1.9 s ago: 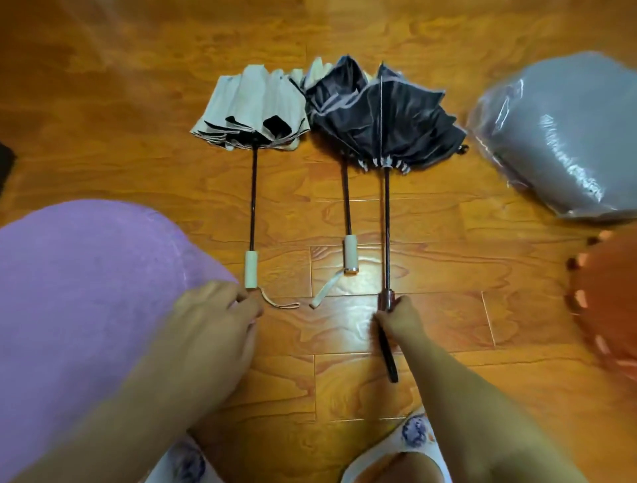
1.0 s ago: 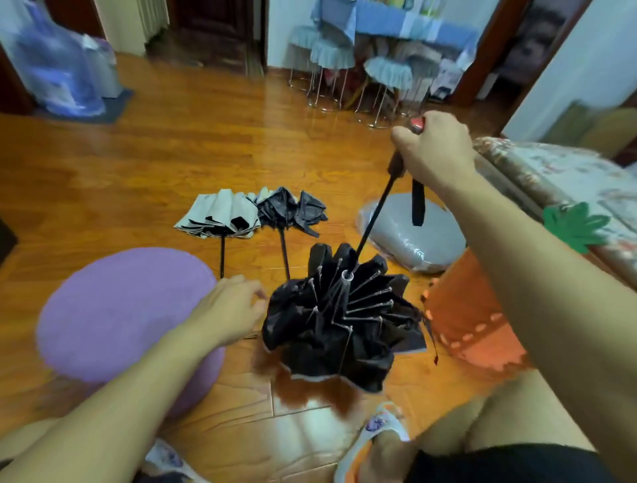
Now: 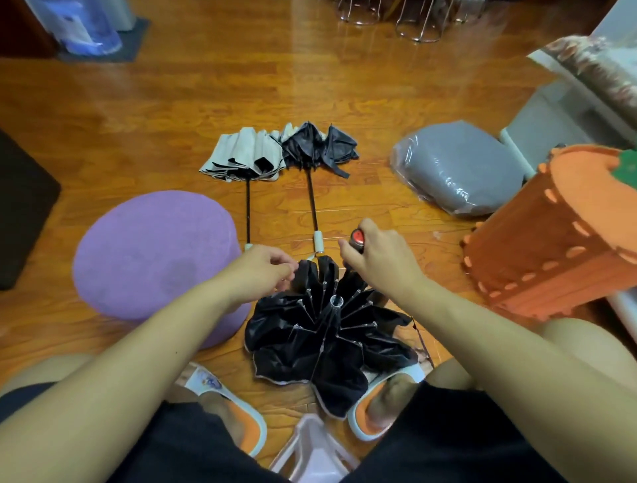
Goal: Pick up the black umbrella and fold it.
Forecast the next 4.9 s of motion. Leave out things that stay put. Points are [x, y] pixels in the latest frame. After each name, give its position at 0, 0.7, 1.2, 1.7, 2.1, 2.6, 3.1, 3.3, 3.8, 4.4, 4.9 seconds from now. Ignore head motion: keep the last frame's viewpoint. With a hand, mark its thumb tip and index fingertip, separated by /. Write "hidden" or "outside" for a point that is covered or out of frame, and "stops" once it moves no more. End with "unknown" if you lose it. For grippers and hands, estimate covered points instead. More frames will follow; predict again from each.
black folding umbrella with gray trim: [328, 329] [326, 320] [335, 316] [309, 152] [119, 149] outside [28, 184] [36, 122] [87, 199] [72, 206] [13, 173]
left hand: [289, 267]/[297, 271] [311, 297]/[340, 283] [288, 286]/[303, 281] [272, 218]/[289, 213] [215, 149]/[221, 171] outside outside outside [43, 244]/[58, 258] [74, 239]/[56, 242] [42, 248]/[28, 257]
right hand: [340, 239]/[363, 244] [332, 295]/[347, 289] [361, 273]/[374, 278] [403, 144]/[396, 149] [191, 169]/[197, 190] [233, 38]/[222, 30] [187, 144]/[187, 153] [195, 98]/[171, 114] [195, 114]/[191, 107] [229, 109]/[230, 99] [211, 90]/[201, 89]

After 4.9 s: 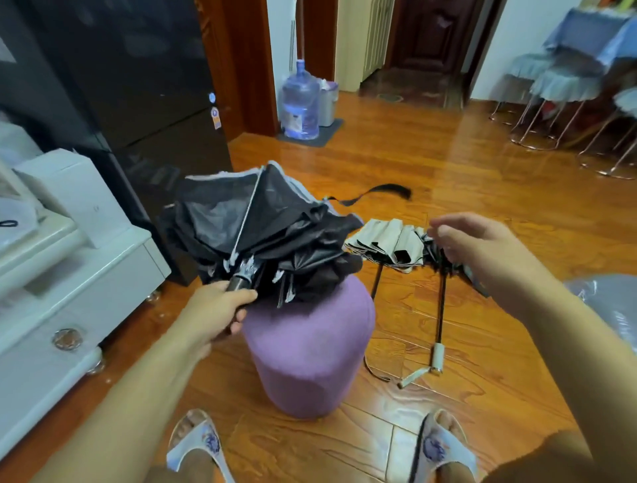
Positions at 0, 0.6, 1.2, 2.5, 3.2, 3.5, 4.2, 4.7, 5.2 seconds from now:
black folding umbrella with gray trim: [267, 237] [301, 270] [321, 292] [327, 290] [311, 256] [320, 257] [325, 282] [334, 284] [362, 332]
left hand: [257, 294]/[248, 297] [261, 326]/[248, 335] [271, 333]/[270, 331] [279, 326]/[270, 320] [271, 304]/[265, 308] [282, 307]/[272, 318] [279, 323]/[278, 319] [283, 328]/[284, 317] [292, 362]/[298, 348]
right hand: [438, 224]/[427, 219] [383, 291]/[376, 286] [394, 296]/[405, 304] [401, 309]/[394, 308] [421, 332]/[401, 316] [415, 323]/[397, 311] [448, 262]/[439, 248] [429, 284]/[422, 289] [403, 265]/[398, 259]

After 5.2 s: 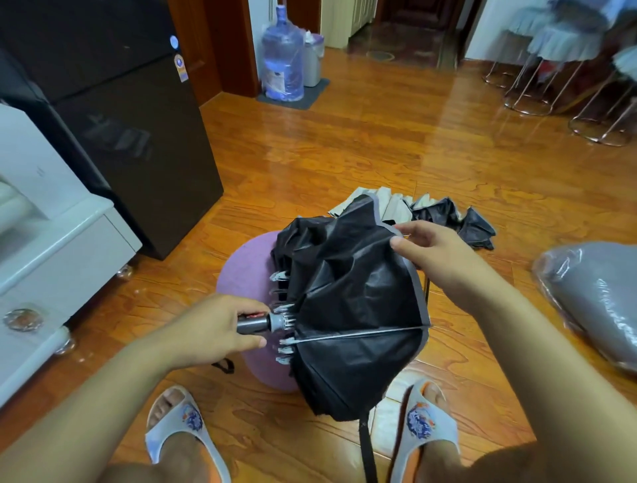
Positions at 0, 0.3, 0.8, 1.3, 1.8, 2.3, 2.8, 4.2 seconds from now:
black folding umbrella with gray trim: [343, 309] [342, 291] [311, 285] [306, 285] [302, 284] [300, 282] [304, 284] [303, 287]
left hand: [267, 342]/[273, 327] [270, 324]/[264, 314] [250, 321]/[238, 298] [290, 269]/[281, 257] [279, 276]/[256, 279] [272, 275]/[264, 275] [278, 281]/[269, 228] [263, 254]/[260, 243]
right hand: [390, 234]/[385, 227] [415, 222]/[403, 209] [369, 239]/[359, 232] [338, 213]/[328, 210] [332, 216]/[324, 214] [344, 204]/[336, 200] [352, 200]/[343, 196] [353, 210]/[342, 206]

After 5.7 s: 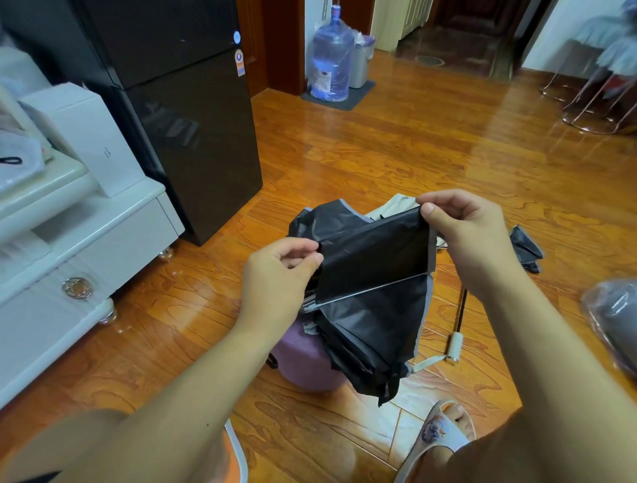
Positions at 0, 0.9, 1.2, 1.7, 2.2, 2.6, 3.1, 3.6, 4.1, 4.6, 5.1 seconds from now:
black folding umbrella with gray trim: [356, 291] [358, 295] [370, 299] [370, 294] [373, 295] [374, 297] [375, 297] [372, 297] stops
left hand: [319, 253]/[317, 241] [318, 243]/[320, 240] [322, 263]/[346, 272] [386, 297]/[363, 253] [357, 274]/[368, 269] [354, 268]/[367, 267] [363, 265]/[363, 254] [355, 269]/[354, 279] [352, 272]/[346, 285] [350, 276]/[342, 274] [351, 266]/[350, 248]
right hand: [427, 205]/[417, 199] [404, 352]/[408, 356] [434, 295]/[445, 301] [420, 252]/[421, 229] [430, 246]/[429, 234] [418, 264]/[412, 246] [429, 234]/[414, 224] [429, 225]/[415, 220] [425, 229]/[411, 227] [422, 229]/[408, 229] [431, 228]/[415, 217]

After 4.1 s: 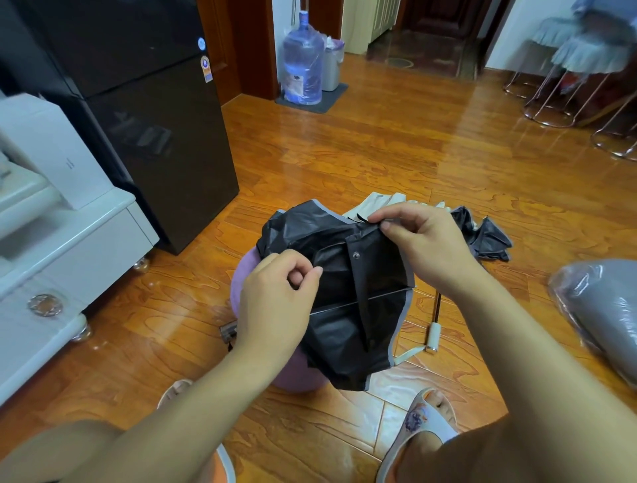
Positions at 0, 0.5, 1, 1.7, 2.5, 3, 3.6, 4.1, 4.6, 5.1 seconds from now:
black folding umbrella with gray trim: [336, 291] [336, 291] [334, 290] [335, 290] [334, 290] [335, 290] [337, 295] [351, 296] stops
left hand: [316, 268]/[310, 280] [314, 272]/[306, 271] [315, 262]/[313, 245] [317, 275]/[300, 266] [312, 251]/[310, 257] [310, 256]/[308, 258] [272, 346]/[259, 323] [333, 286]/[309, 229] [343, 270]/[349, 266] [279, 339]/[265, 328]
right hand: [383, 222]/[370, 221] [380, 222]/[367, 223] [388, 221]/[372, 212] [389, 221]/[373, 208] [407, 231]/[382, 212] [389, 228]/[391, 241] [402, 235]/[398, 234] [397, 239]/[392, 229] [383, 273]/[375, 245] [403, 248]/[397, 251]

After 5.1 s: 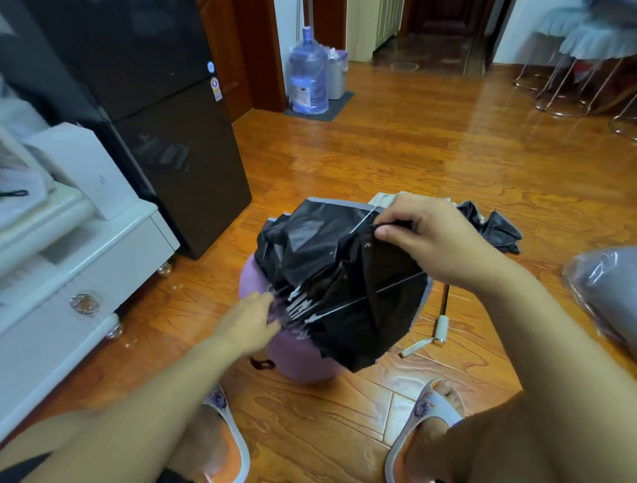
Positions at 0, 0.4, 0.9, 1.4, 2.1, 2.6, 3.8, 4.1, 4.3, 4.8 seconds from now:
black folding umbrella with gray trim: [336, 279] [346, 277] [284, 135] [303, 251] [300, 269] [309, 282] [305, 283] [301, 280] stops
left hand: [281, 322]/[269, 313] [285, 350]/[283, 336] [162, 153]/[164, 147] [252, 295]/[246, 282] [310, 285]/[288, 250] [288, 260]/[297, 265] [306, 278]/[310, 268] [287, 299]/[296, 308] [288, 286]/[296, 297] [306, 316]/[291, 269]
right hand: [376, 226]/[371, 229] [391, 209]/[385, 211] [358, 42]/[360, 50] [363, 263]/[362, 265] [363, 310]/[364, 312] [378, 360]/[371, 359] [349, 267]/[340, 263] [357, 258]/[350, 258] [352, 257]/[346, 255] [364, 246]/[351, 241]

